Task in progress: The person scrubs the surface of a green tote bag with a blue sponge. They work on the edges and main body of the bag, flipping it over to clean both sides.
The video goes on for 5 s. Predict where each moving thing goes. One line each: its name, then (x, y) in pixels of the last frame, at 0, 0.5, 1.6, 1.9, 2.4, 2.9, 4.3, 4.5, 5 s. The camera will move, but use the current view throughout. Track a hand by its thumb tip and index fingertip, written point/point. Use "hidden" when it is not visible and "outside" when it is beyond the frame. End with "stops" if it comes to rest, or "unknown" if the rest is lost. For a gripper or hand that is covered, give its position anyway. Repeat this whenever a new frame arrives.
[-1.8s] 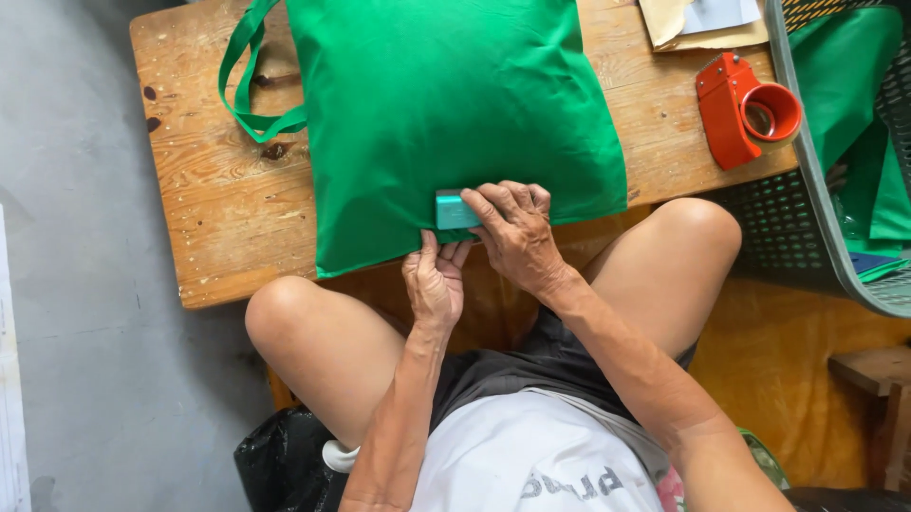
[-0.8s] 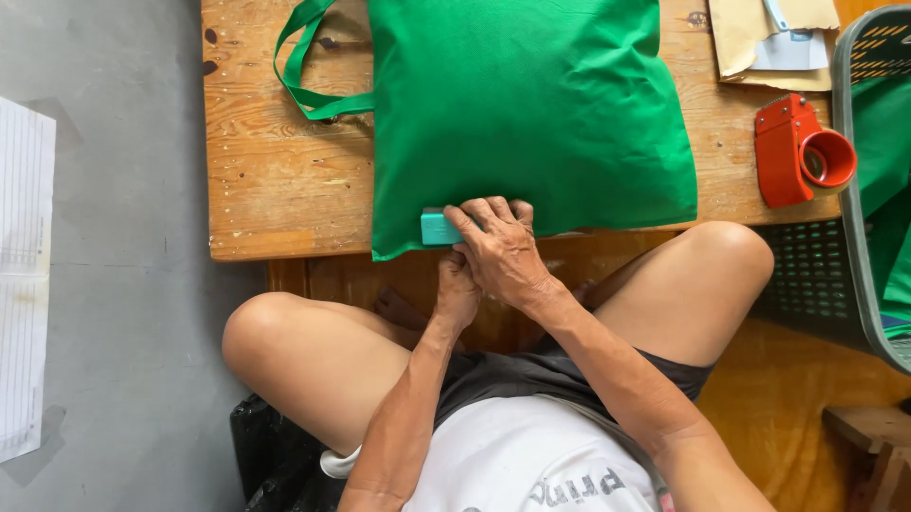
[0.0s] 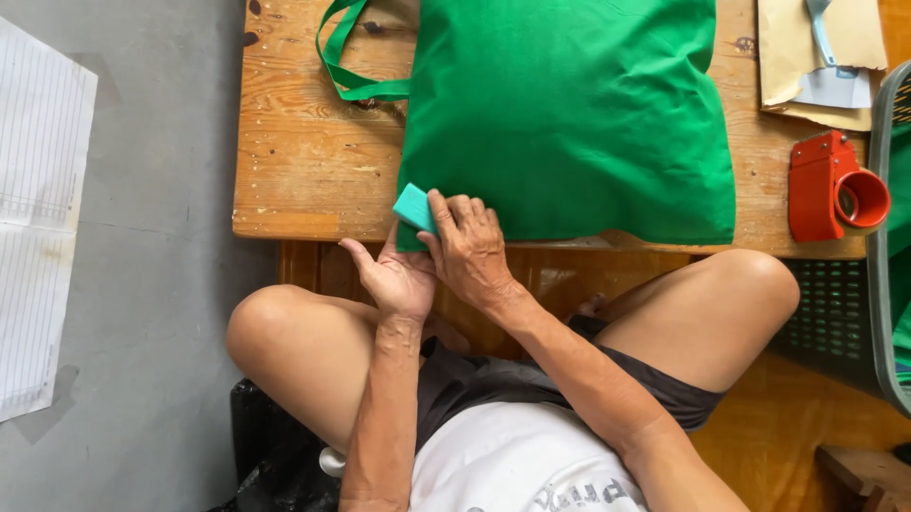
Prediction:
stuffed green tote bag: (569, 97) (575, 92) (564, 86) (569, 81) (566, 79) (564, 83) (560, 79) (564, 77) (575, 74)
blue scrubbing sponge: (420, 210) (437, 50) (428, 51) (378, 240) (403, 202) (386, 95) (703, 32) (741, 48) (640, 107)
left hand: (350, 243)/(406, 211) (407, 220)/(420, 210) (408, 230)/(426, 217) (428, 236)/(430, 231) (377, 247)/(409, 219) (410, 227)/(429, 210) (412, 227)/(427, 210) (417, 225)/(430, 209) (444, 215)/(460, 212)
right hand: (419, 234)/(431, 193) (447, 95)/(445, 36) (435, 95)/(443, 93) (394, 225)/(404, 213) (415, 220)/(413, 188) (407, 116)/(390, 80) (698, 47)/(721, 9) (726, 57)/(768, 22) (623, 137)/(640, 91)

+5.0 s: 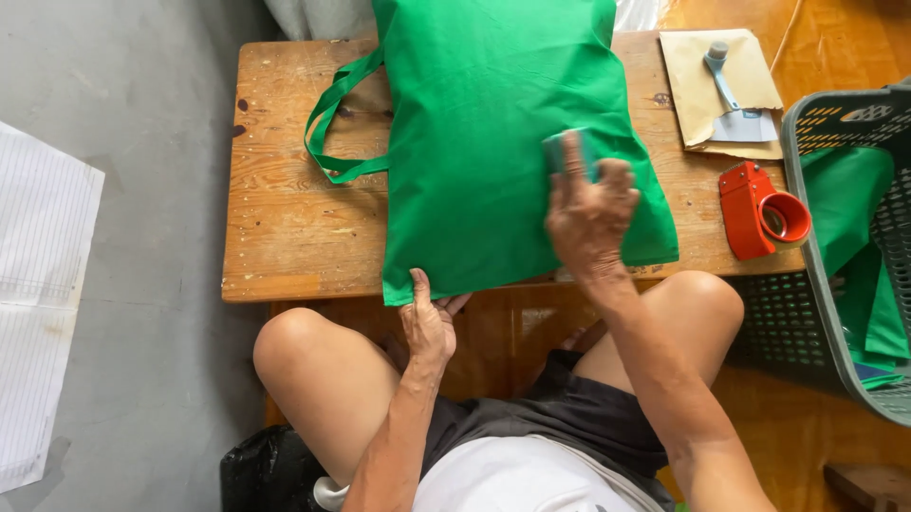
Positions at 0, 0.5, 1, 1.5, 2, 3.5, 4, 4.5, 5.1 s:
stuffed green tote bag: (512, 135) (509, 133) (507, 139) (509, 147) (513, 142) (476, 131) (475, 133) (468, 135) (478, 121)
blue scrubbing sponge: (569, 156) (408, 199) (625, 129) (485, 202) (601, 164) (518, 200) (510, 199) (606, 49) (555, 41)
left hand: (413, 264)/(429, 261) (459, 269)/(477, 274) (461, 268)/(479, 268) (497, 266)/(508, 272) (514, 247)/(522, 254) (387, 282)/(414, 301) (385, 284)/(401, 313) (404, 272)/(389, 310) (461, 231)/(390, 159)
right hand: (561, 182)/(566, 144) (427, 213)/(393, 187) (619, 136)/(634, 110) (490, 220)/(474, 188) (588, 193)/(608, 151) (511, 238)/(514, 205) (500, 229)/(498, 195) (599, 62)/(614, 26) (546, 60)/(551, 22)

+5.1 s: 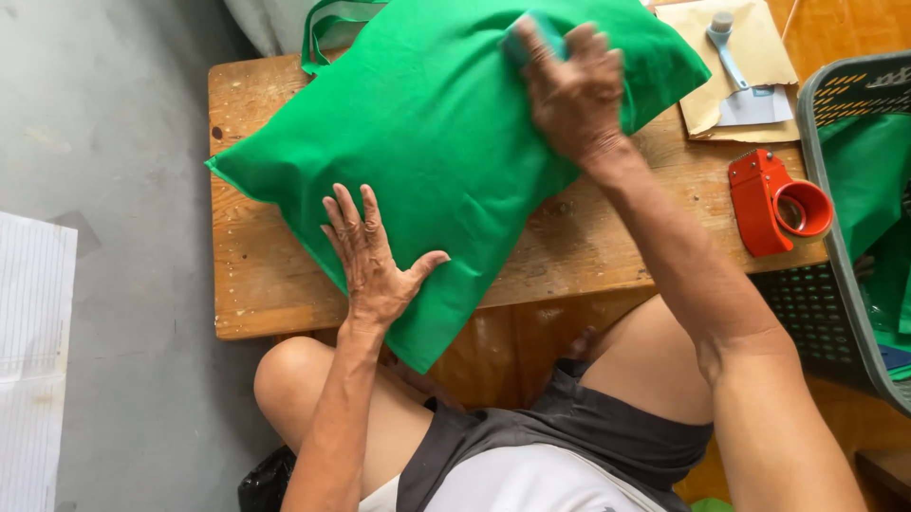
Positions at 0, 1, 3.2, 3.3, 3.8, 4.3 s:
blue scrubbing sponge: (532, 43) outside outside (350, 108) outside outside
left hand: (448, 257)/(364, 190) (462, 274)/(359, 223) stops
right hand: (525, 63)/(525, 24) (556, 10)/outside (407, 15)/outside (368, 122)/(333, 105) outside (599, 13)/outside

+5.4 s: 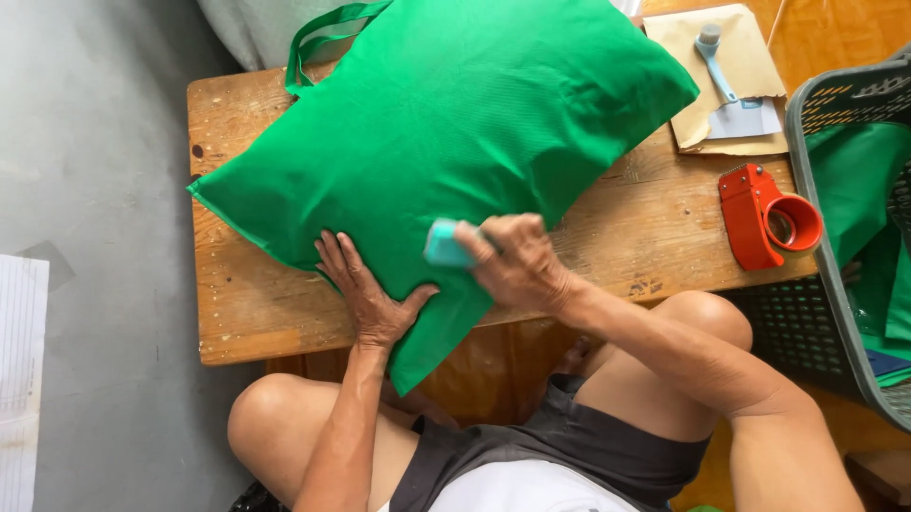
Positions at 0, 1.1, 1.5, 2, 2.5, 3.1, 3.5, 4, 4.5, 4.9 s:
stuffed green tote bag: (447, 145) (443, 169) (445, 164) (437, 171) (430, 168) (428, 173) (429, 179) (428, 178) (421, 172) (425, 160)
blue scrubbing sponge: (455, 243) (443, 289) (426, 314) (413, 326) (413, 286) (433, 278) (514, 221) (528, 210) (521, 141) (451, 266)
left hand: (442, 289)/(342, 235) (393, 351)/(400, 337) (383, 351)/(401, 342) (417, 342)/(409, 333) (407, 316)/(425, 310) (417, 299)/(435, 285) (413, 295)/(424, 279) (423, 297)/(434, 286) (424, 306)/(423, 285) (456, 284)/(460, 278)
right hand: (475, 260)/(457, 232) (451, 310)/(428, 289) (434, 334)/(408, 317) (424, 347)/(400, 331) (429, 309)/(415, 285) (444, 308)/(425, 281) (507, 247)/(520, 209) (514, 232)/(535, 197) (521, 162)/(516, 127) (456, 294)/(432, 272)

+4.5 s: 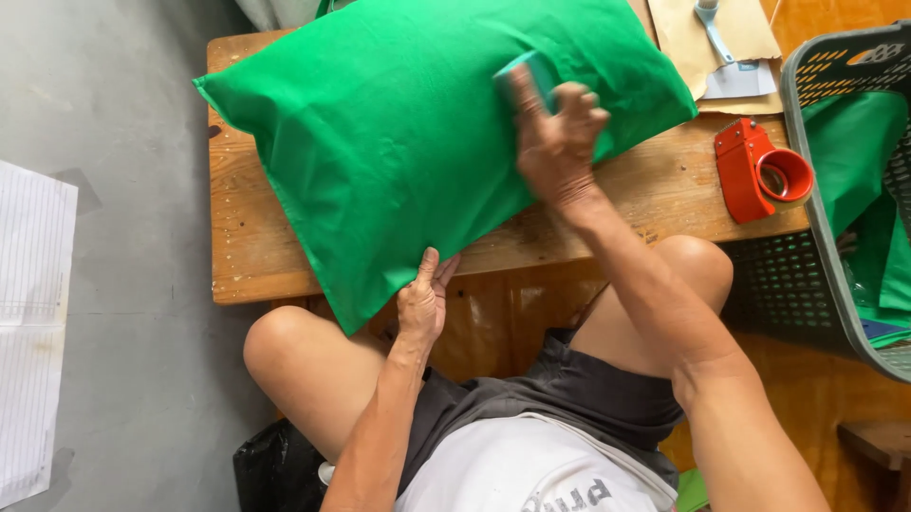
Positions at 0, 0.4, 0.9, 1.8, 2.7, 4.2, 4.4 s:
blue scrubbing sponge: (525, 85) (457, 203) (524, 150) (630, 69) (561, 150) (526, 77) (666, 63)
left hand: (431, 250)/(430, 235) (462, 237)/(466, 232) (475, 206)/(482, 193) (462, 204)/(453, 191) (510, 185)/(515, 181) (428, 226)/(444, 218) (421, 221)/(435, 245)
right hand: (526, 109)/(521, 69) (461, 233)/(440, 205) (515, 184)/(524, 142) (613, 85)/(650, 43) (552, 176)/(553, 144) (531, 95)/(521, 58) (657, 68)/(695, 28)

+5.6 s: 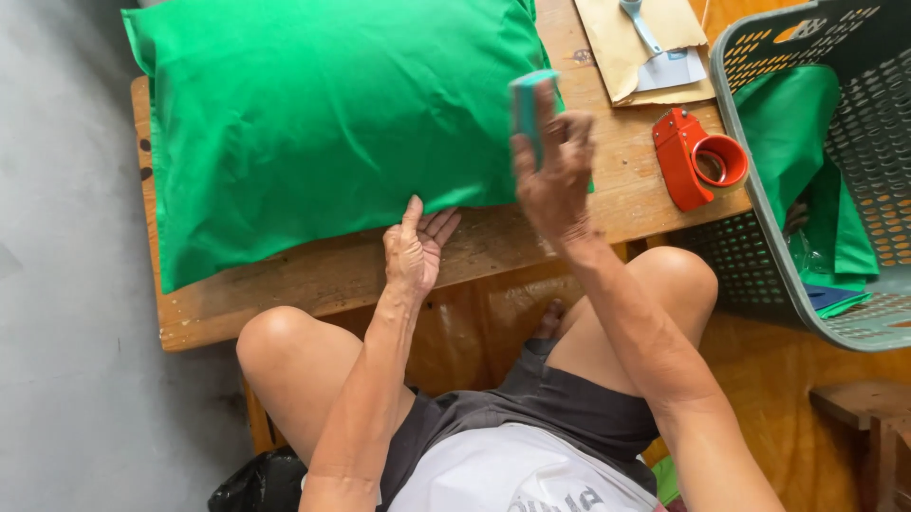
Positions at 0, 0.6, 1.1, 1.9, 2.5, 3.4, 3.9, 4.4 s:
stuffed green tote bag: (342, 107) (352, 112) (343, 114) (345, 118) (351, 97) (358, 121) (353, 104) (358, 124)
blue scrubbing sponge: (534, 111) (493, 164) (535, 165) (579, 160) (522, 187) (423, 207) (369, 215) (517, 96)
left hand: (416, 198)/(429, 204) (431, 199)/(447, 199) (448, 197)/(468, 194) (502, 186)/(514, 183) (475, 218)/(485, 217) (422, 271)/(421, 279) (357, 253)/(357, 266) (381, 266)/(386, 269)
right hand: (523, 136)/(542, 87) (485, 188)/(489, 145) (523, 185)/(531, 140) (569, 177)/(579, 135) (518, 217)/(517, 174) (429, 232)/(407, 204) (364, 240)/(365, 204) (510, 118)/(527, 74)

